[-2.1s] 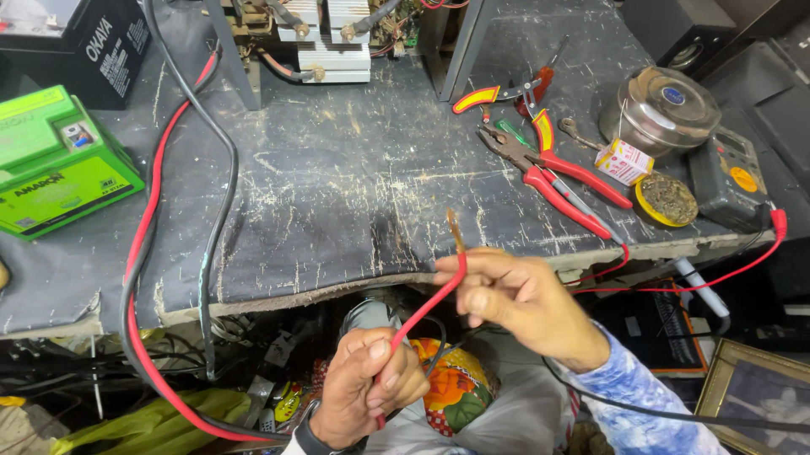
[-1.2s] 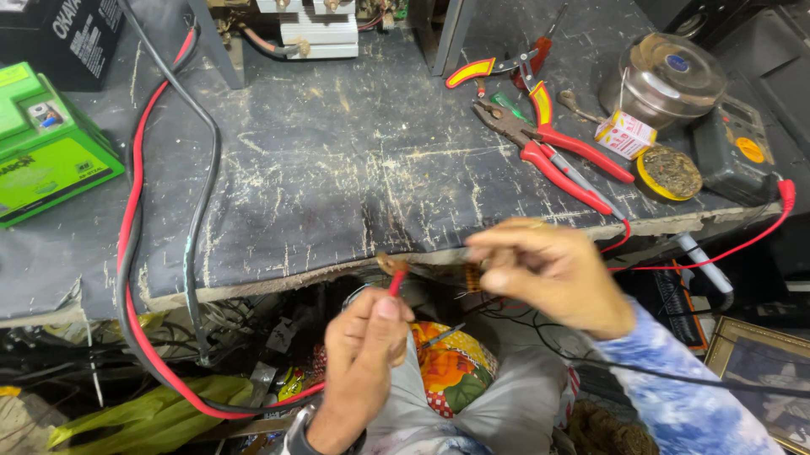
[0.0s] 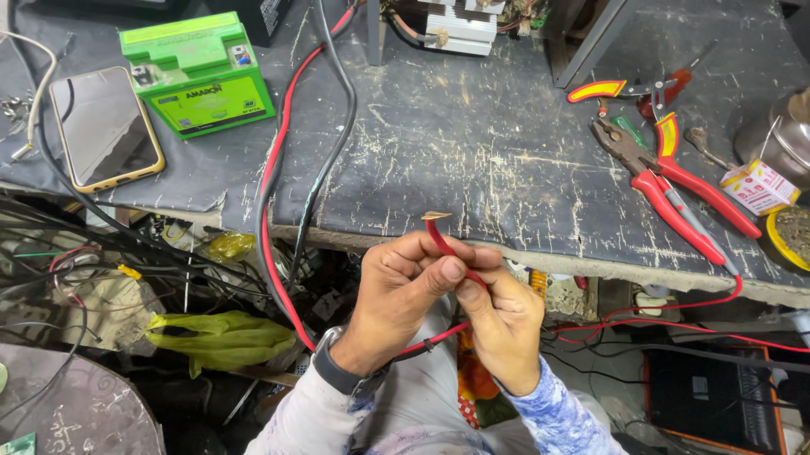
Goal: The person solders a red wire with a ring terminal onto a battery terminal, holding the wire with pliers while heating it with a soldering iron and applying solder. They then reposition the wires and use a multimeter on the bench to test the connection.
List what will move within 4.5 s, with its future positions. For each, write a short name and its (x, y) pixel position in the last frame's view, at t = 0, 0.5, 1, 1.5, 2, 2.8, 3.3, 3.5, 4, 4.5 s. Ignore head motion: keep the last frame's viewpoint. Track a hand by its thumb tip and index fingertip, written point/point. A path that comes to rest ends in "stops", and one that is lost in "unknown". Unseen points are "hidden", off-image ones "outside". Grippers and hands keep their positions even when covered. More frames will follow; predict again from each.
red wire with ring terminal: (471, 276) (451, 206) (502, 232) (499, 238) (499, 239) (487, 240) (434, 122) (416, 118) (453, 160) (361, 196)
thick black wire: (411, 353) (411, 353) (411, 353) (411, 353) (411, 353) (418, 379) (489, 328) (470, 299) (489, 182) (481, 282)
left hand: (450, 259)/(467, 250) (410, 202)/(424, 169) (259, 309)/(270, 322) (403, 314)/(400, 299) (387, 291)/(383, 276) (401, 432)/(396, 430) (477, 175)/(482, 156) (483, 179)/(466, 158) (463, 201)/(444, 169) (227, 184)/(276, 177)
right hand: (465, 283)/(460, 273) (466, 206)/(445, 202) (495, 135)/(468, 152) (495, 142)/(467, 149) (494, 144)/(467, 142) (477, 170)/(464, 163) (494, 219)/(446, 175) (491, 212)/(454, 191) (478, 201)/(452, 190) (542, 238)/(510, 240)

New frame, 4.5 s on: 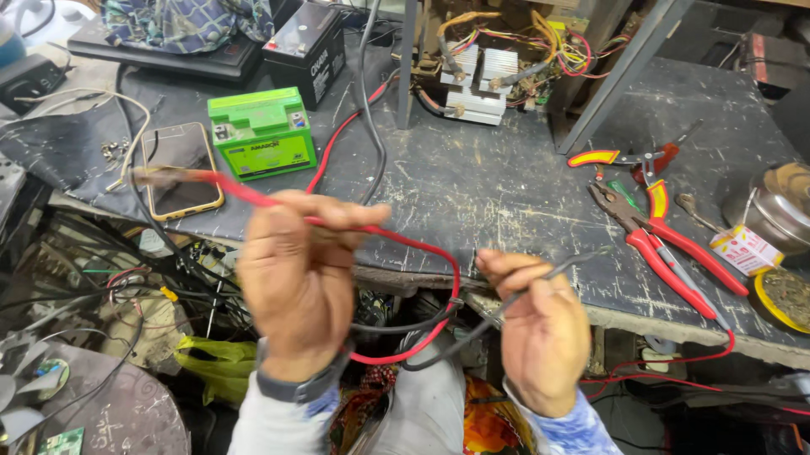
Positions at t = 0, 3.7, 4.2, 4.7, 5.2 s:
red wire with ring terminal: (386, 235) (370, 182) (362, 184) (358, 190) (325, 206)
thick black wire: (487, 322) hidden (440, 205) (442, 183) (349, 103)
left hand: (282, 219)/(319, 216) (268, 109)/(267, 103) (273, 105)/(272, 92) (274, 109)/(277, 99) (262, 109)/(259, 100)

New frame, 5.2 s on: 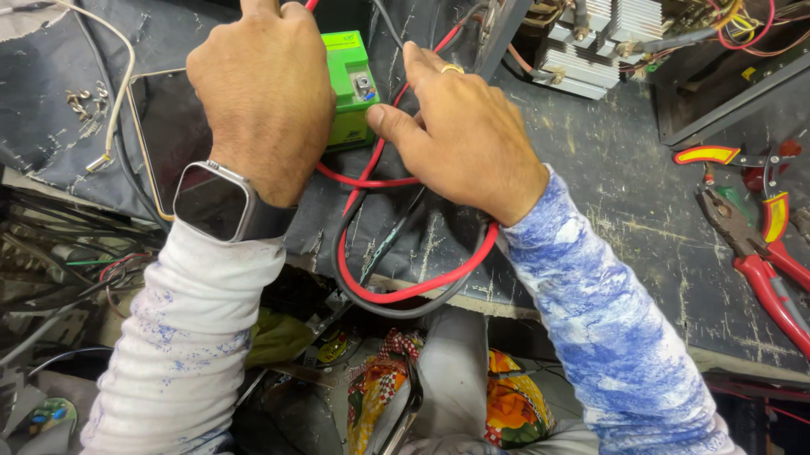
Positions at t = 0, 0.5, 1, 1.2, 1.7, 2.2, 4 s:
red wire with ring terminal: (367, 183) (372, 135) (346, 102) (357, 101) (364, 107) (454, 147) (363, 158)
thick black wire: (402, 44) (393, 61) (375, 57) (382, 55) (386, 62) (469, 174) (390, 149)
green Amaron battery: (347, 86) (347, 86) (320, 93) (311, 89) (276, 65) (222, 55) (222, 55)
left hand: (290, 48)/(287, 34) (364, 81)/(346, 42) (313, 88)/(296, 52) (321, 125)/(277, 48) (283, 55)/(238, 27) (371, 62)/(318, 54) (349, 56)/(326, 76)
right hand: (375, 112)/(413, 40) (360, 164)/(383, 90) (363, 142)/(376, 118) (385, 138)/(393, 118) (398, 144)/(405, 134) (363, 146)/(369, 103) outside

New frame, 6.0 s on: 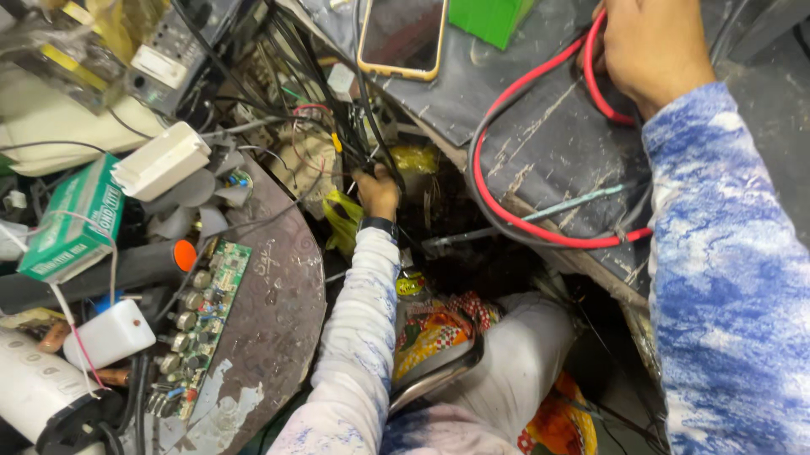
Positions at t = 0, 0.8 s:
black power cord with bare leads: (361, 158) (361, 134)
left hand: (377, 149)/(356, 156) (370, 125)/(375, 119)

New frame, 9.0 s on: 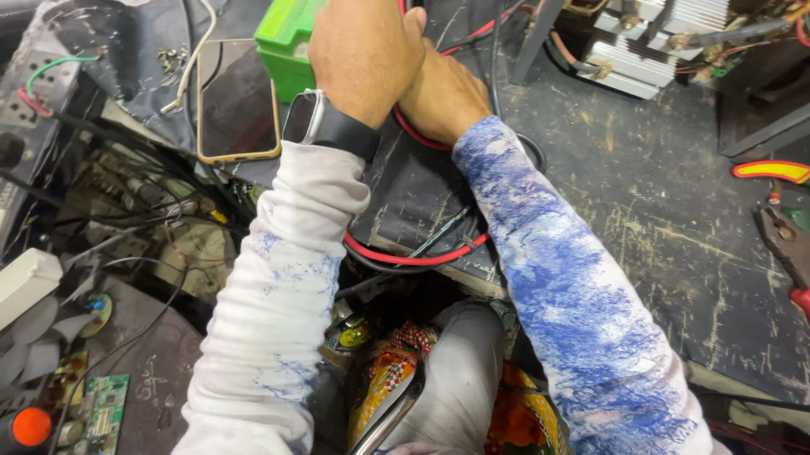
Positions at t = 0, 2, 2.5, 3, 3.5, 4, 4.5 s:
red wire with ring terminal: (411, 131) hidden (376, 126) (380, 129) (392, 133) (377, 133) (381, 130)
thick black wire: (532, 145) hidden (405, 136) (412, 136) (422, 139) (404, 137) (409, 134)
grey multimeter with yellow dial: hidden outside outside outside (655, 85) (781, 131) (749, 127)

